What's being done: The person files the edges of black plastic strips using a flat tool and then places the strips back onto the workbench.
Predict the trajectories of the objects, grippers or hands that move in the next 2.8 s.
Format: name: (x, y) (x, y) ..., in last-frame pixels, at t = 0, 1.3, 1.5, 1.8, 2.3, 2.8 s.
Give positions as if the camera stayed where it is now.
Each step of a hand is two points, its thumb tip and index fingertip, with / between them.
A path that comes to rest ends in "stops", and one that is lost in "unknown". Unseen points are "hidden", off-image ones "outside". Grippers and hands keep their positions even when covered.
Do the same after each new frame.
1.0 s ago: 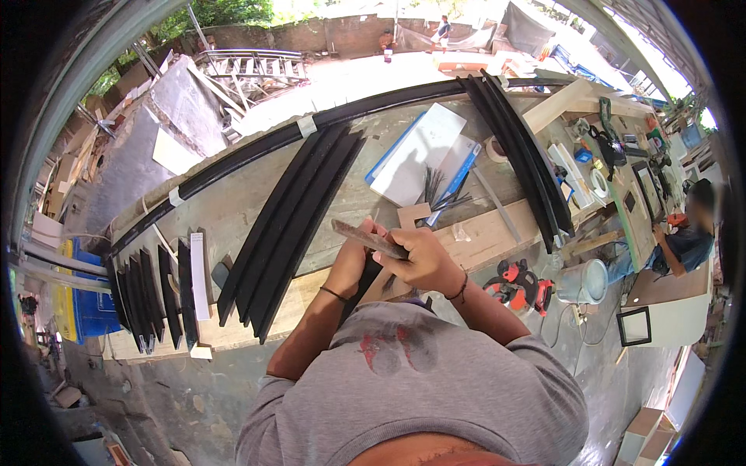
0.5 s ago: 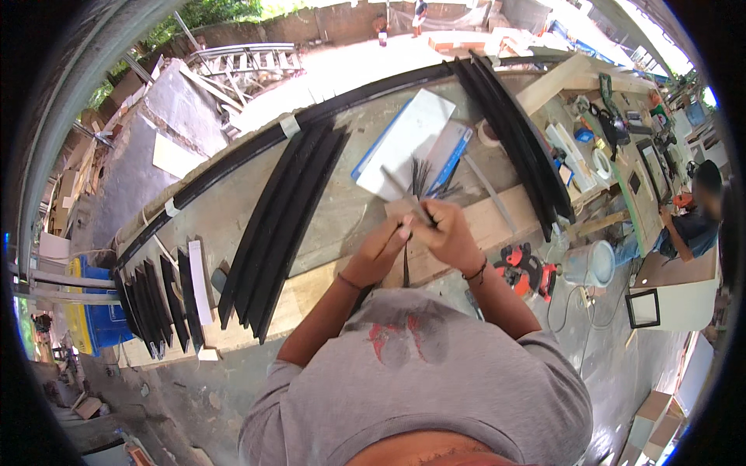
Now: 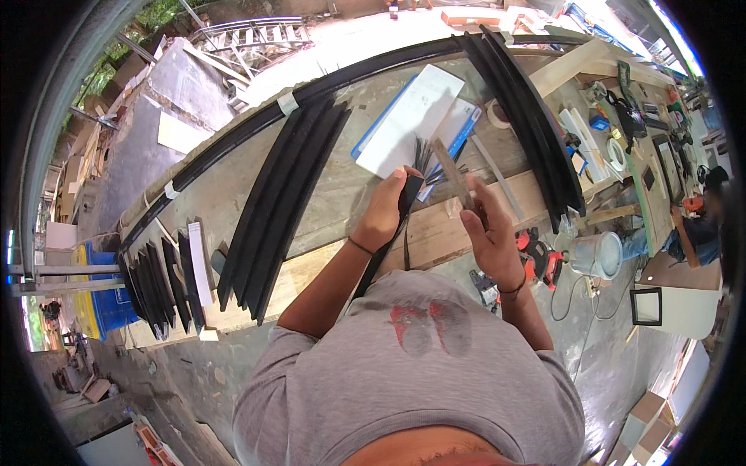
flat metal file: (455, 177) (431, 174) (441, 158) (452, 165) (477, 168) (479, 168)
long black plastic strip: (384, 248) (396, 270) (395, 270) (385, 248) (315, 227) (401, 146)
left hand: (402, 169)/(419, 185) (438, 200)/(431, 184) (426, 186)/(422, 196) (407, 155)/(411, 186) (477, 239)/(456, 238) (518, 289)/(516, 279)
right hand: (463, 214)/(468, 183) (463, 193)/(444, 169) (455, 183)/(447, 157) (449, 194)/(457, 190) (468, 186)/(478, 195) (465, 204)/(461, 192)

